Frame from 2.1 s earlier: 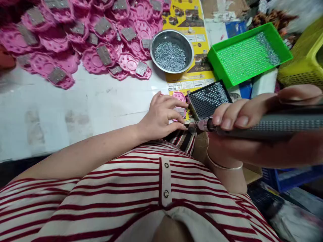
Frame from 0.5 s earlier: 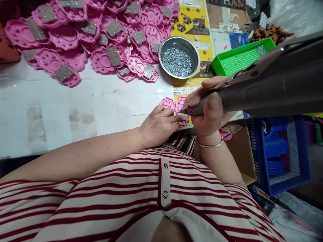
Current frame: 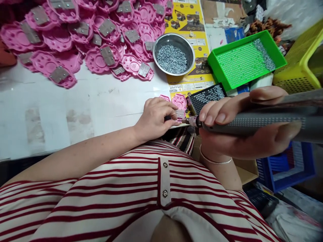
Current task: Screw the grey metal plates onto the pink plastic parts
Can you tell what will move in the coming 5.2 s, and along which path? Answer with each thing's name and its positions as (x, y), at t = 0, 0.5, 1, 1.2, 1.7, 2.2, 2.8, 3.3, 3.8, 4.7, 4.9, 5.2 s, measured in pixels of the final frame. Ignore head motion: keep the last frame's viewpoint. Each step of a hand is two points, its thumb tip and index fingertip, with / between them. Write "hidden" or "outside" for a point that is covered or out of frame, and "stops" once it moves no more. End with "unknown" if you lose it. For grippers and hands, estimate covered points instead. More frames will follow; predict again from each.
grey electric screwdriver: (262, 120) (265, 124) (265, 125) (257, 118) (250, 112) (249, 116) (238, 109) (235, 104) (232, 99) (228, 95) (231, 99) (239, 107)
pink plastic part with black plate: (165, 102) (166, 106) (167, 110) (163, 110) (165, 109) (161, 109) (164, 110) stops
left hand: (178, 119)/(175, 119) (183, 125)/(177, 121) (183, 130)/(179, 113) (172, 119)/(169, 101) (169, 122)/(169, 115) (160, 114)/(161, 109) (166, 117)/(165, 113) (166, 118)/(166, 112) (167, 118)/(168, 113) (166, 118)/(167, 113) (168, 120)/(168, 110) (172, 122)/(174, 118)
right hand: (260, 104)/(246, 77) (280, 125)/(260, 98) (281, 117)/(256, 94) (255, 118)/(245, 96) (237, 109)/(232, 86) (238, 110)/(233, 91) (220, 109)/(215, 86) (217, 103)/(212, 82) (207, 101)/(203, 80) (210, 94)/(204, 78) (228, 89)/(218, 73) (270, 93)/(240, 76)

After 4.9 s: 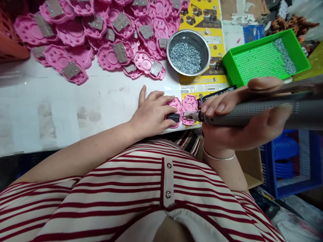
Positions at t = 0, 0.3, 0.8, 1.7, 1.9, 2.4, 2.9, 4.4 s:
grey electric screwdriver: (265, 112) (278, 125) (276, 131) (263, 117) (260, 113) (259, 112) (259, 113) (253, 114)
left hand: (177, 122)/(177, 112) (182, 125)/(184, 122) (182, 125)/(179, 125) (175, 120)/(176, 113) (174, 119)/(174, 114) (173, 119)/(174, 116) stops

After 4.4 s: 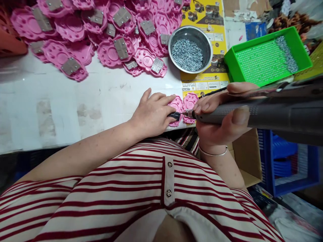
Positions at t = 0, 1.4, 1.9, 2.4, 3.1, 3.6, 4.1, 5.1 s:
grey electric screwdriver: (260, 111) outside (313, 96) (302, 109) (279, 136) (263, 124) (259, 120) (257, 118)
left hand: (173, 117)/(176, 112) (177, 117)/(176, 113) (177, 117)/(176, 113) (191, 127)/(193, 115) (183, 128)/(182, 107) (178, 122)/(178, 110) stops
right hand: (233, 110)/(231, 88) (315, 94)/(309, 81) (293, 89)/(303, 71) unknown

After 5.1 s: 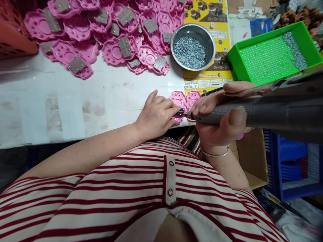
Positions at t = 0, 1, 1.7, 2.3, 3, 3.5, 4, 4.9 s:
grey electric screwdriver: (260, 110) outside (304, 98) (256, 109) (250, 107) (248, 105) (266, 104) (322, 73)
right hand: (229, 112)/(229, 85) outside/(310, 64) outside/(320, 63) (225, 118)/(224, 86) (217, 113)/(217, 83) (209, 108)/(211, 84) (216, 113)/(213, 77) (304, 63)/(298, 50)

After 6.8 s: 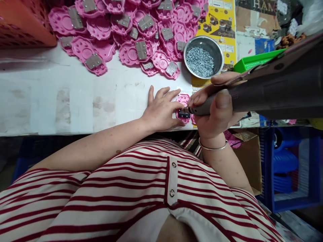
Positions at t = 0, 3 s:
grey electric screwdriver: (260, 89) outside
right hand: (216, 97)/(209, 79) (255, 148)/(286, 141)

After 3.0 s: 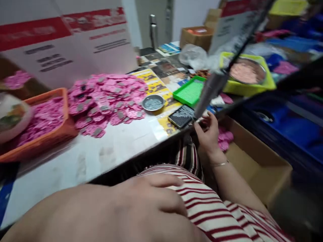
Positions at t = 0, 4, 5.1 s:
stack of pink plastic parts: hidden (236, 149) (75, 145)
left hand: outside/(194, 207) (163, 153)/(157, 155) (83, 149)/(64, 134)
right hand: (197, 123)/(209, 111) (235, 143)/(232, 141) unknown

